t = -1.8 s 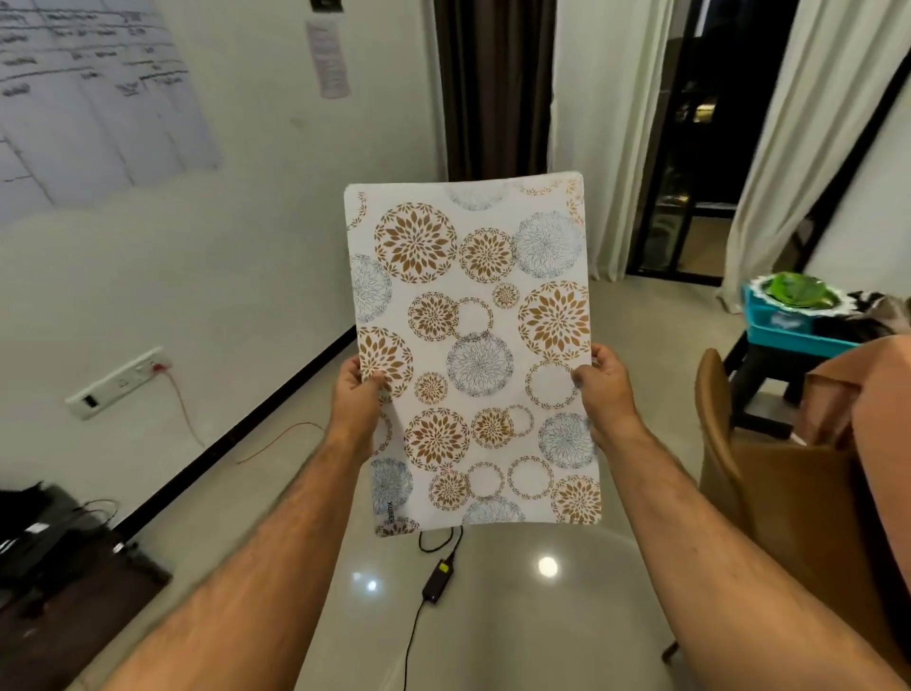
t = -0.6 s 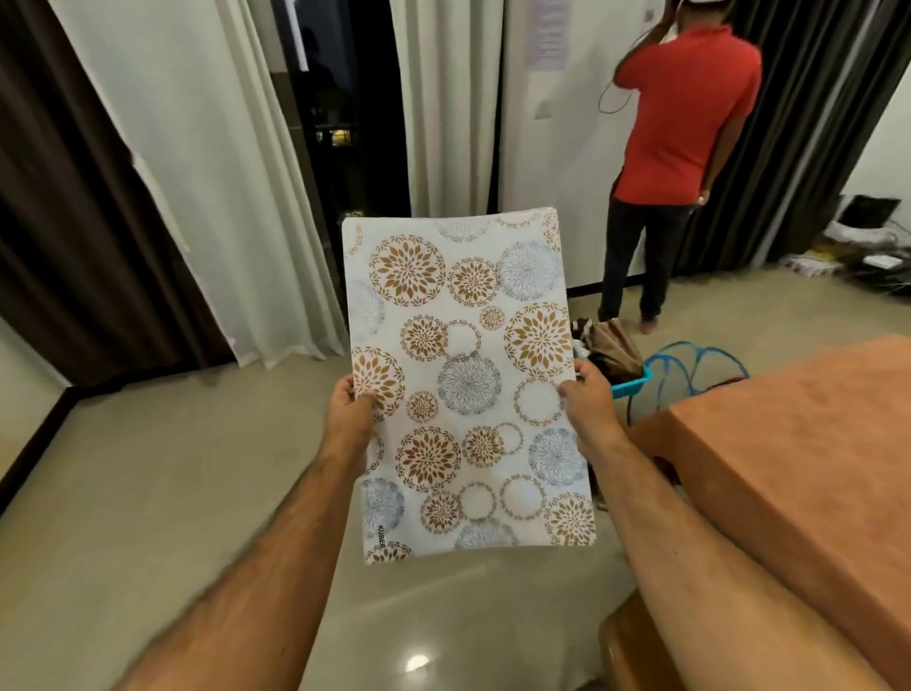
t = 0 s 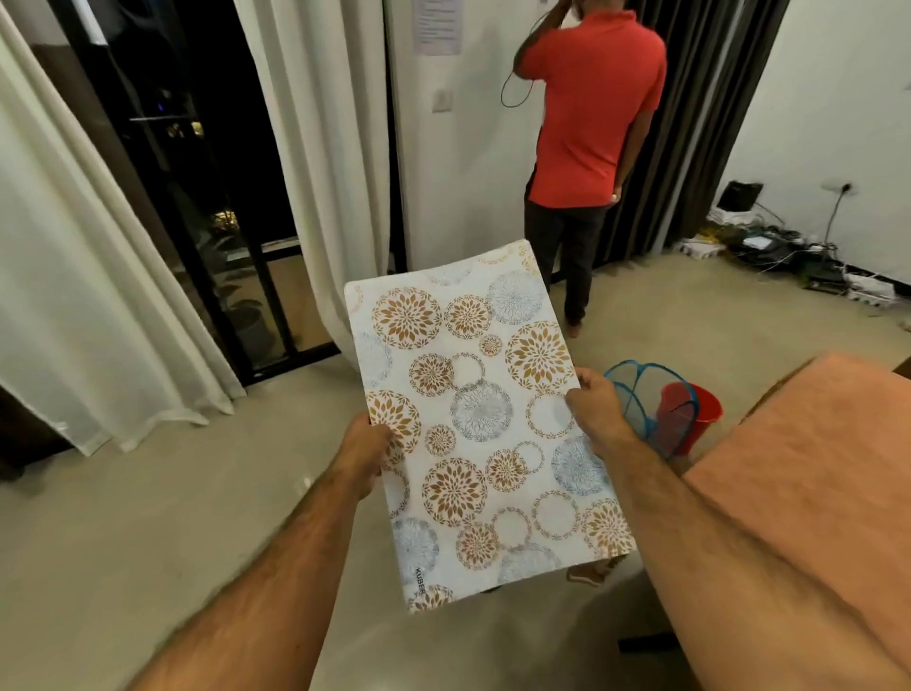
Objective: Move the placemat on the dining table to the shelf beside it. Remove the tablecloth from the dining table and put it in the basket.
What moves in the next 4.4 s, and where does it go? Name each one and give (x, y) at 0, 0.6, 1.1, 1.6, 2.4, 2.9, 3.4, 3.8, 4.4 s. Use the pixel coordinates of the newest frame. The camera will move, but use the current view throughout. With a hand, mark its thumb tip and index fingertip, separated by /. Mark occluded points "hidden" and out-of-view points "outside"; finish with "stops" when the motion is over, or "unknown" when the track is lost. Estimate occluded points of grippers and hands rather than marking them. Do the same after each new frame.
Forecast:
white floral placemat: (480, 427) (483, 373) (492, 394) (491, 423) (491, 428) (490, 426) (489, 418) (498, 407) (498, 407)
left hand: (384, 439)/(399, 429) (418, 374)/(422, 371) (442, 399)/(442, 393) (439, 427)/(437, 424) (441, 424)/(432, 430) (440, 419)/(435, 424) (437, 390)/(426, 392) (480, 350)/(480, 352) (645, 372)/(647, 369)
right hand: (570, 399)/(555, 378) (543, 343)/(531, 330) (540, 358)/(530, 356) (533, 386)/(527, 386) (523, 390)/(533, 383) (525, 393)/(537, 385) (523, 382)/(533, 378) (547, 352)/(547, 354) (748, 403)/(752, 405)

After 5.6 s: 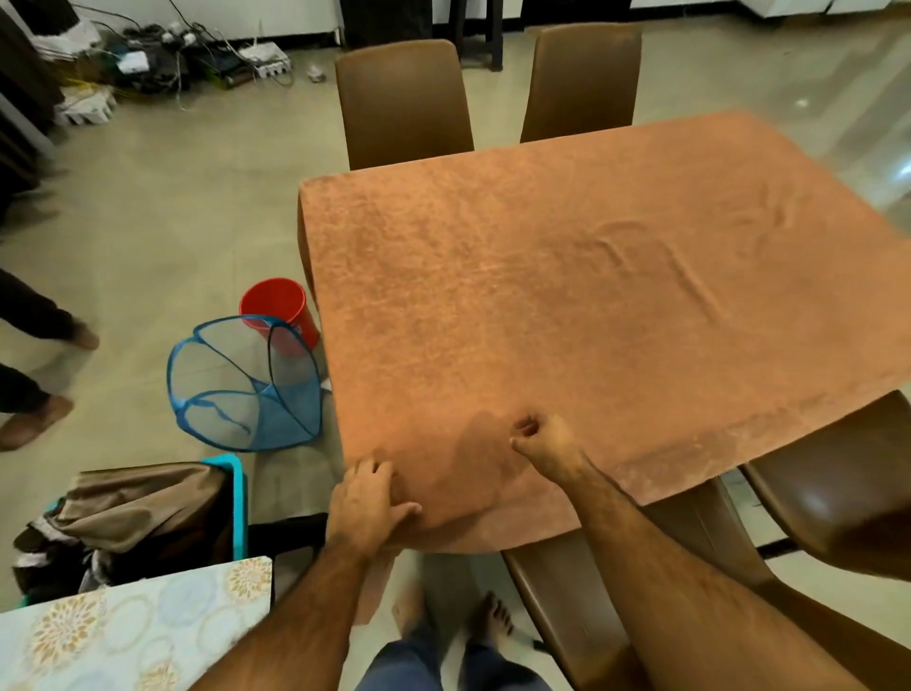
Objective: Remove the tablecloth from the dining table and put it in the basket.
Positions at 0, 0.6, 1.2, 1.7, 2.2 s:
orange-brown tablecloth: (605, 299) (594, 300) (615, 292) (608, 282) (584, 278)
left hand: (422, 501)/(400, 474) (417, 427)/(416, 431) (481, 367)/(483, 366) (499, 367)/(506, 342) (530, 358)/(544, 362)
right hand: (512, 441)/(517, 432) (481, 447)/(487, 422) (546, 367)/(536, 359) (544, 371)/(540, 361) (622, 367)/(607, 367)

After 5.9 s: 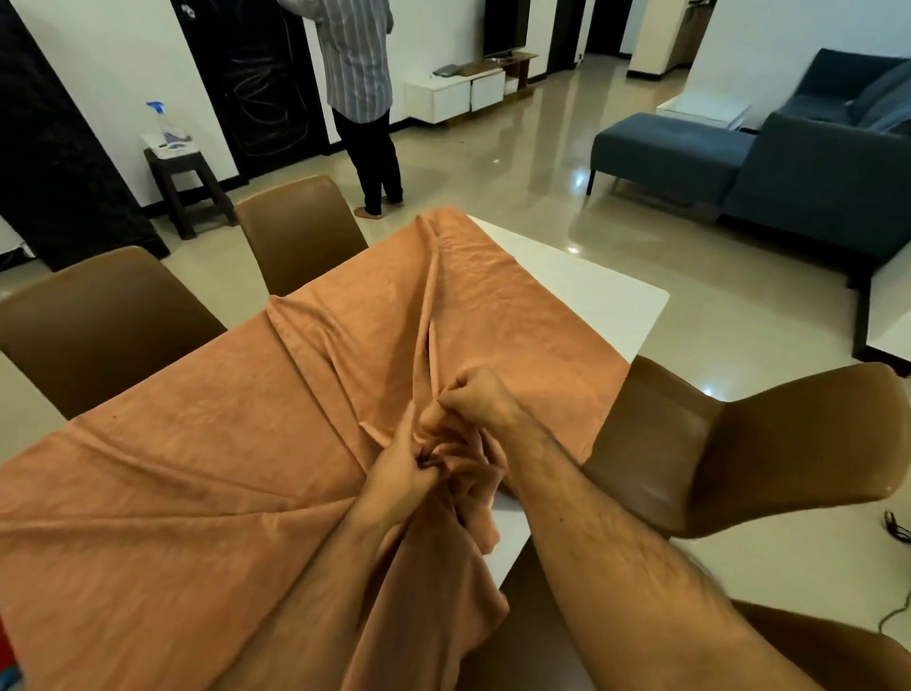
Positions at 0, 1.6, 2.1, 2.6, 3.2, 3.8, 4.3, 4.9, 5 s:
orange-brown tablecloth: (327, 435) hidden (317, 465) (303, 462) (293, 495) (291, 510) (274, 506) (282, 506) (284, 502)

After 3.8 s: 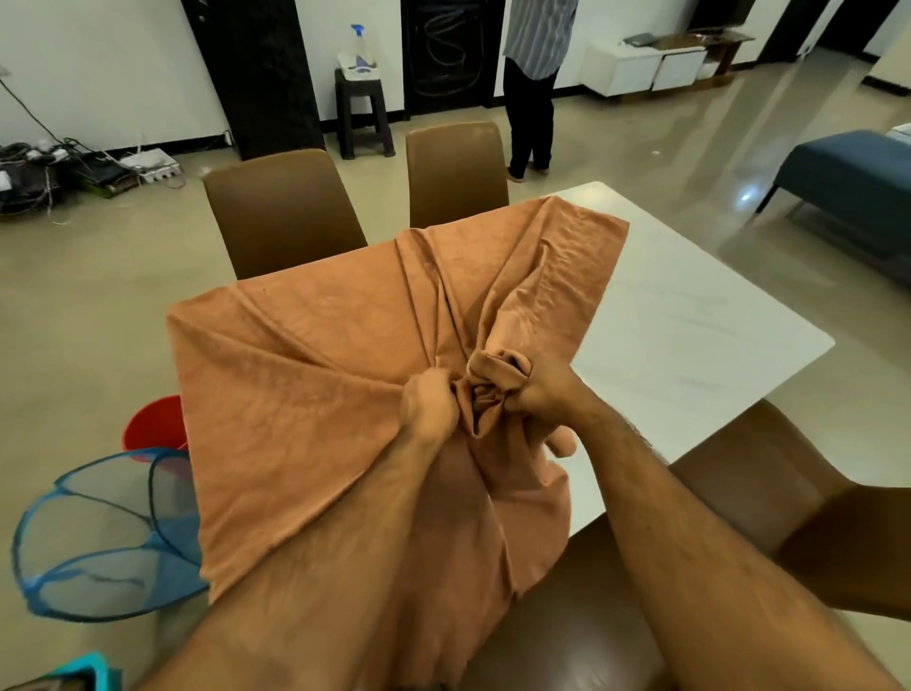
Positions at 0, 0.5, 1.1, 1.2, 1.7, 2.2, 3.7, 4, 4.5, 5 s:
orange-brown tablecloth: (413, 399) (406, 389) (409, 392) (412, 389) (415, 401) (441, 398) (461, 420) (480, 418) (456, 425) (439, 422)
left hand: (454, 387)/(457, 391) (467, 371)/(470, 343) (445, 373)/(450, 366) (451, 367)/(461, 361) (423, 359)/(429, 379) (449, 358)/(460, 351) (475, 281)/(464, 285) (465, 316)/(467, 319) (459, 330)/(466, 340) (404, 493)/(379, 443)
right hand: (510, 408)/(502, 382) (473, 403)/(476, 377) (464, 409)/(462, 368) (457, 412)/(456, 362) (460, 420)/(453, 389) (458, 406)/(449, 364) (451, 377)/(443, 342) (468, 408)/(459, 366) (482, 386)/(481, 346) (475, 338)/(488, 322)

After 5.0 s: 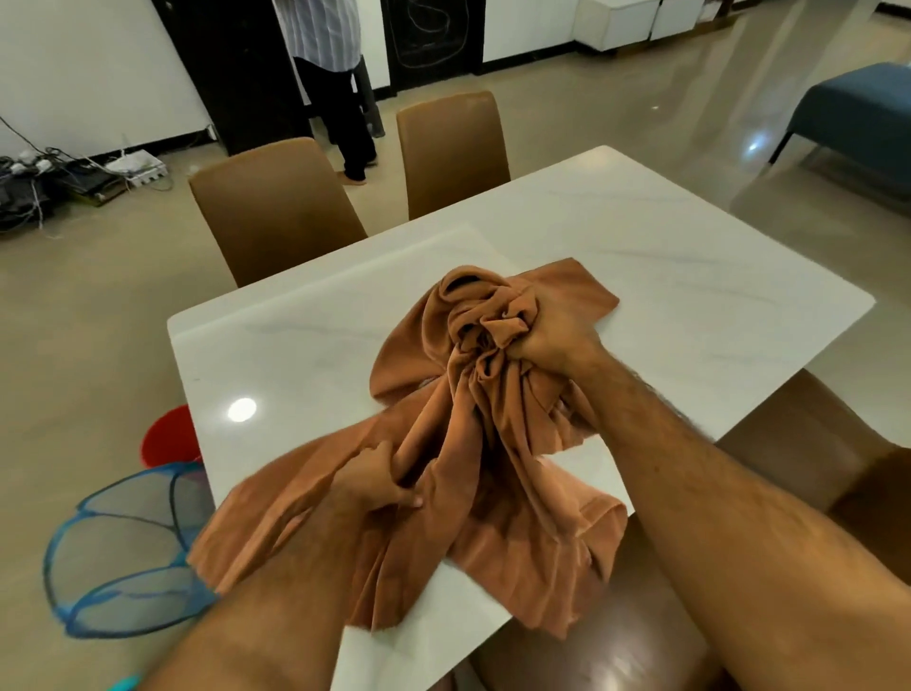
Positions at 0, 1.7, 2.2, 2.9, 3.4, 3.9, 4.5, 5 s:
orange-brown tablecloth: (463, 427) hidden (486, 413) (474, 433) (478, 441) (470, 440) (477, 448) (473, 451)

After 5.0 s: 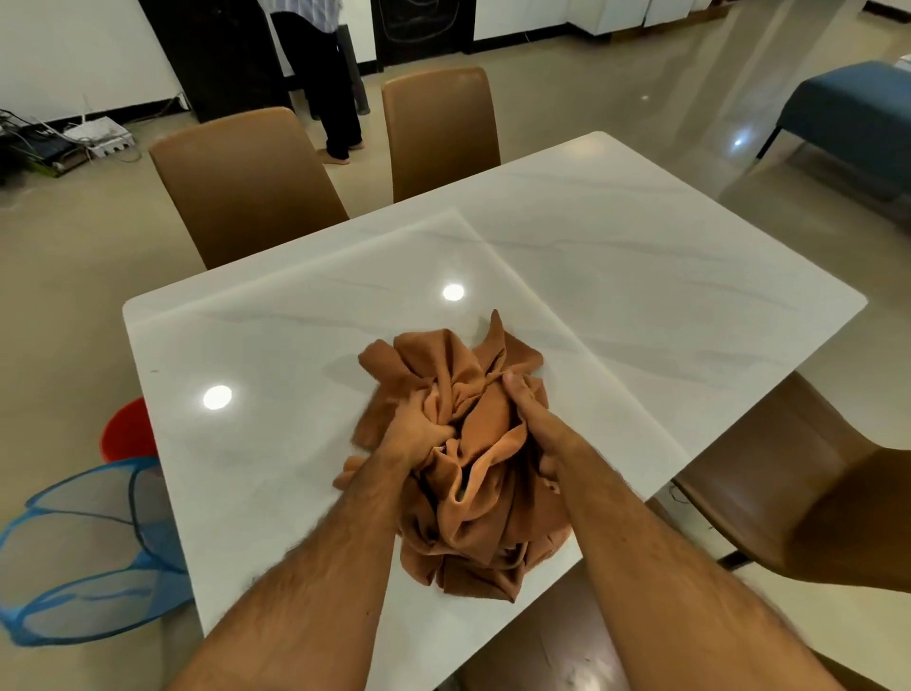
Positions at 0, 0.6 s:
left hand: (461, 435)/(440, 398) (427, 385)/(448, 423)
right hand: (499, 375)/(494, 399) (464, 408)/(485, 394)

